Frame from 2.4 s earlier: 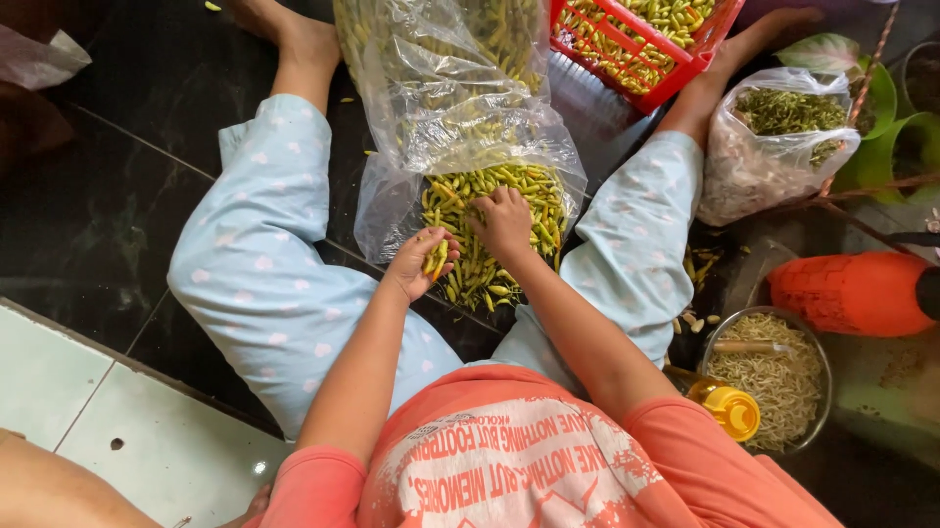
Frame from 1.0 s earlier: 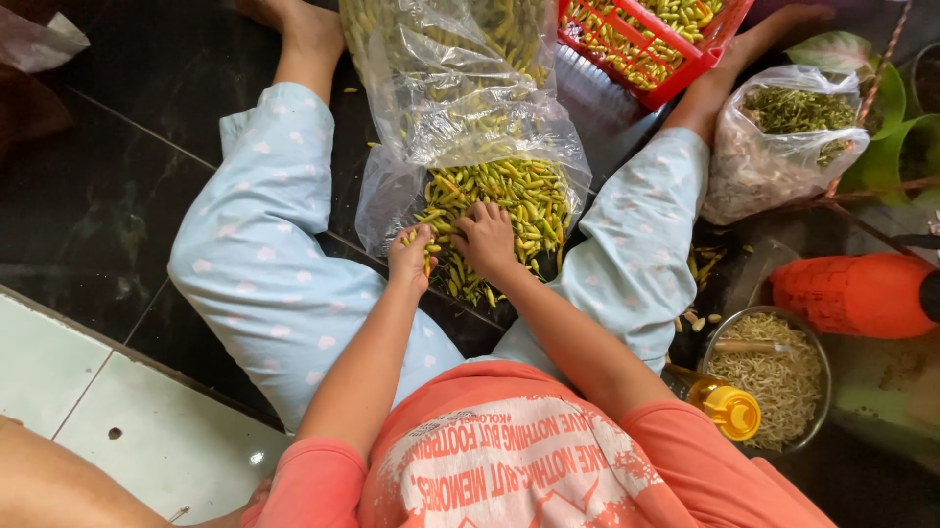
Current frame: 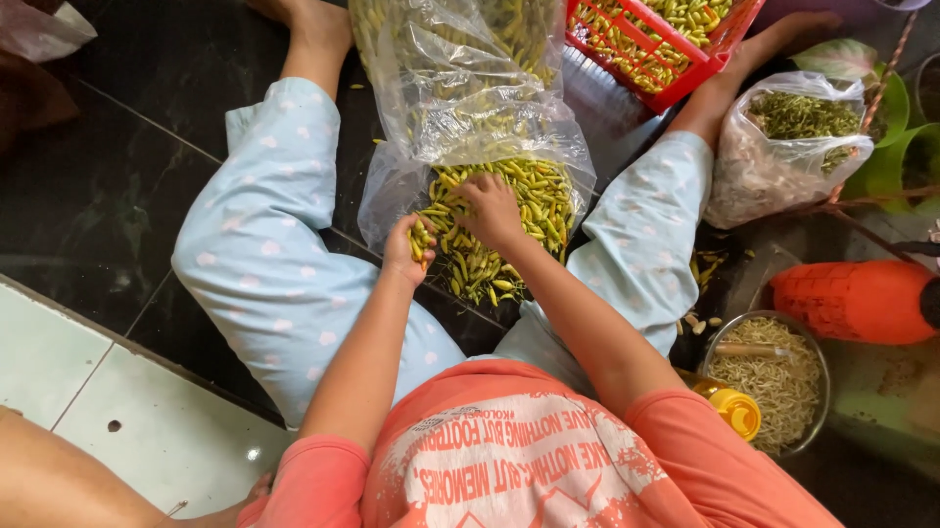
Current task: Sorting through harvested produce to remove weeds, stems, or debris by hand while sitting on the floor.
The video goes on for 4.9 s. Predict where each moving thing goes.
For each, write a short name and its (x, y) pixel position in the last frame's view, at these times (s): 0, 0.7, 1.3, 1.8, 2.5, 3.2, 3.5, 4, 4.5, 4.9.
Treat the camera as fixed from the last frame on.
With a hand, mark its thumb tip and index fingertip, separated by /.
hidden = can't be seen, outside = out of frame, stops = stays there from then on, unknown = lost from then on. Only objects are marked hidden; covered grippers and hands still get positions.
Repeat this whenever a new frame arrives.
left hand: (419, 212)/(425, 220) (449, 227)/(449, 231) (427, 215)/(422, 217) (436, 217)/(431, 217) (415, 210)/(420, 220) (443, 221)/(436, 227) (454, 229)/(448, 234) (443, 218)/(442, 225) (422, 212)/(417, 216) (432, 211)/(427, 216)
right hand: (453, 221)/(452, 196) (447, 252)/(458, 252) (458, 203)/(464, 195) (449, 203)/(453, 205) (447, 241)/(439, 222) (438, 234)/(450, 238) (452, 247)/(454, 245) (450, 222)/(451, 223) (447, 206)/(450, 206) (429, 213)/(439, 218)

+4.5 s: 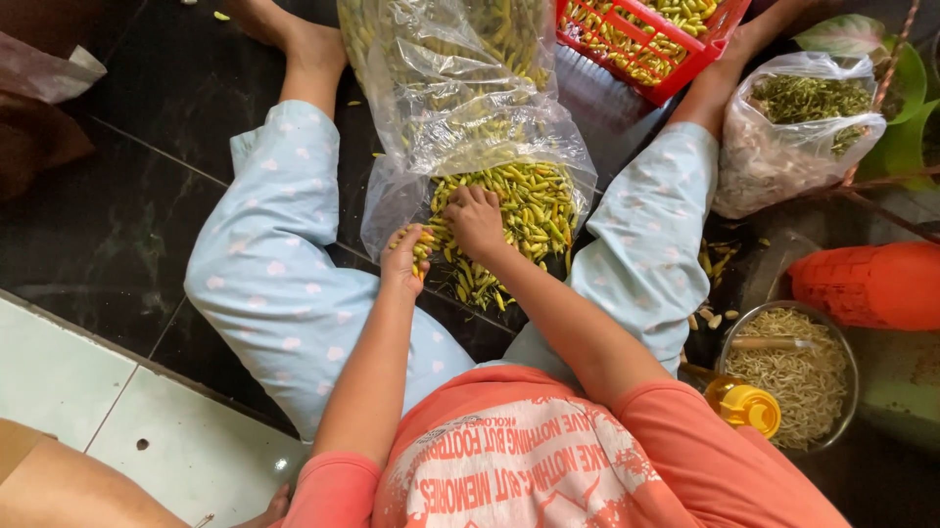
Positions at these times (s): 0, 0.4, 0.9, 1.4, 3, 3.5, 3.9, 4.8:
left hand: (422, 222)/(418, 227) (432, 220)/(428, 225) (411, 226)/(406, 222) (422, 211)/(422, 219) (368, 229)/(385, 216) (391, 230)/(410, 222) (462, 237)/(459, 230) (437, 230)/(437, 233)
right hand: (447, 215)/(449, 215) (428, 223)/(438, 228) (437, 231)/(438, 224) (445, 213)/(435, 200) outside (423, 251)/(425, 242) (460, 223)/(463, 231) (460, 260)/(454, 253)

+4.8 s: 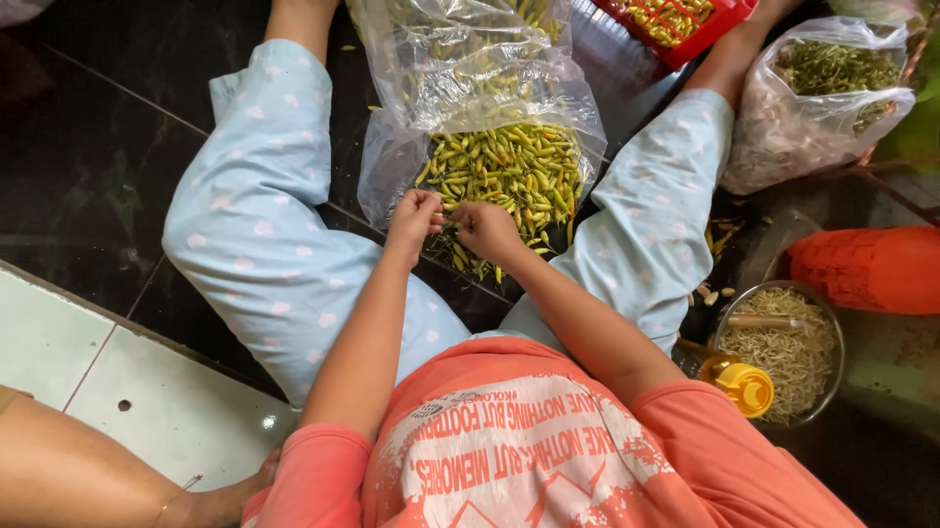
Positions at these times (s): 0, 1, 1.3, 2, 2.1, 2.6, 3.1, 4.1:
handful of green chilies: hidden hidden (438, 211) (425, 208) (419, 211) (442, 210) (423, 192) (463, 242)
left hand: (437, 195)/(436, 198) (450, 201)/(445, 201) (464, 208)/(456, 203) (428, 191)/(442, 186) (422, 185)/(432, 190) (463, 199)/(459, 198) (426, 178)/(430, 179) (481, 218)/(480, 223)
right hand: (460, 228)/(454, 221) (451, 223)/(452, 211) (456, 202)/(457, 200) (455, 270)/(468, 251) (456, 260)/(461, 249) (463, 197)/(469, 200) (449, 189)/(454, 194) (486, 218)/(489, 215)

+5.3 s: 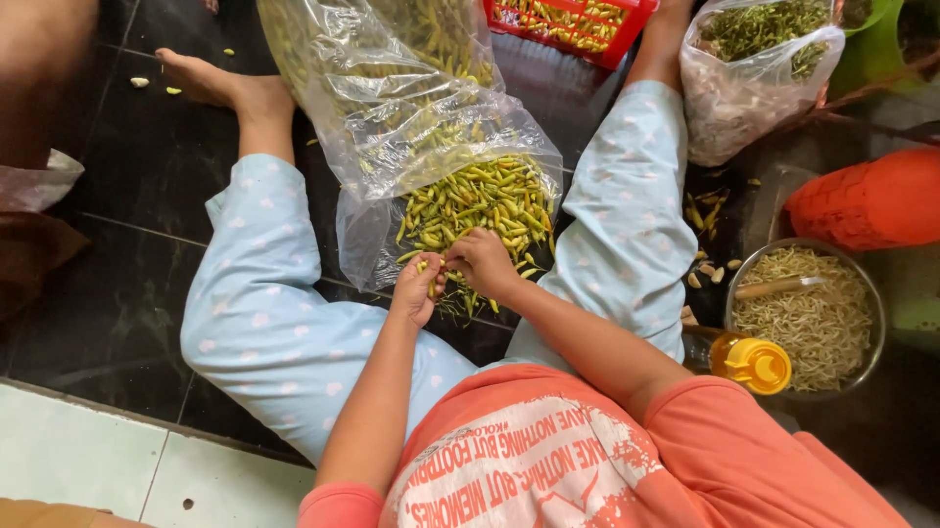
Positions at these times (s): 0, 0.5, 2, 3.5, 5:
left hand: (437, 251)/(441, 256) (419, 257)/(425, 257) (424, 242)/(424, 248) (455, 257)/(448, 247) (449, 262)/(447, 258)
right hand: (441, 258)/(448, 261) (465, 216)/(470, 213) (422, 241)/(432, 235) (450, 238)/(451, 222) (447, 253)/(448, 253)

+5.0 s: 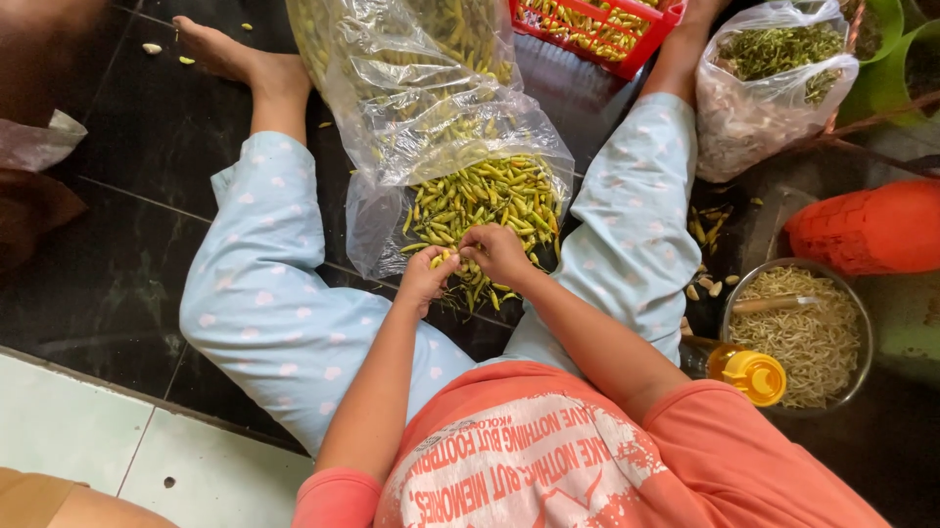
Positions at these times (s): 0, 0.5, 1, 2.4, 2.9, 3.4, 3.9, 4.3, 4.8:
left hand: (459, 257)/(457, 253) (443, 252)/(448, 247) (449, 241)/(448, 238) (448, 248)/(445, 250) (420, 232)/(428, 244) (454, 245)/(453, 240) (461, 274)/(464, 258) (438, 243)/(442, 228) (449, 242)/(445, 239)
right hand: (459, 248)/(460, 248) (520, 206)/(524, 196) (460, 235)/(459, 227) (451, 255)/(454, 255) (491, 198)/(490, 194) (453, 226)/(453, 230) (460, 255)/(466, 259) (463, 237)/(470, 229) (448, 241)/(444, 221)

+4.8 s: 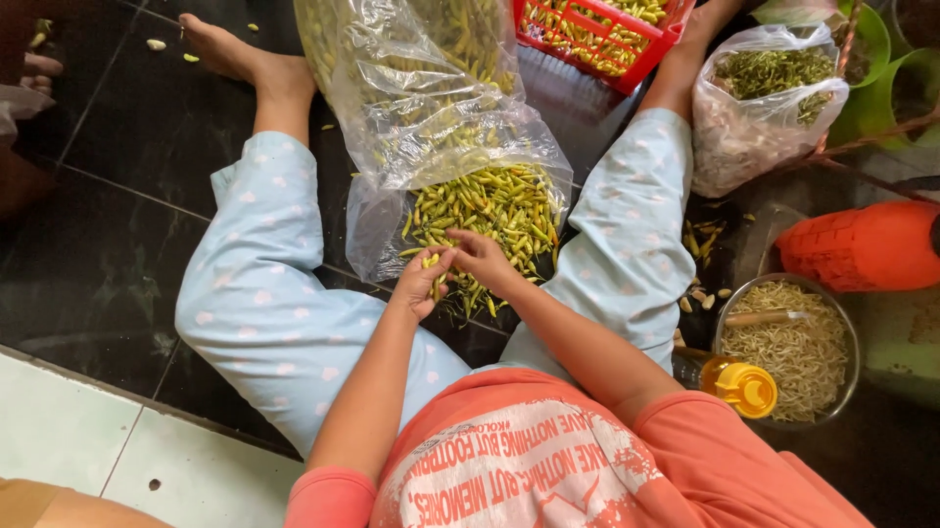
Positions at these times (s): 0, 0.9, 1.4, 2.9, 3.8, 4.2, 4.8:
left hand: (452, 251)/(448, 249) (466, 273)/(459, 259) (453, 241)/(452, 241) (430, 245)/(425, 225) (453, 244)/(444, 233) stops
right hand: (451, 251)/(448, 230) (459, 241)/(457, 250) (449, 229)/(440, 219) outside (467, 229)/(450, 224) (452, 239)/(450, 235) (451, 233)/(456, 231)

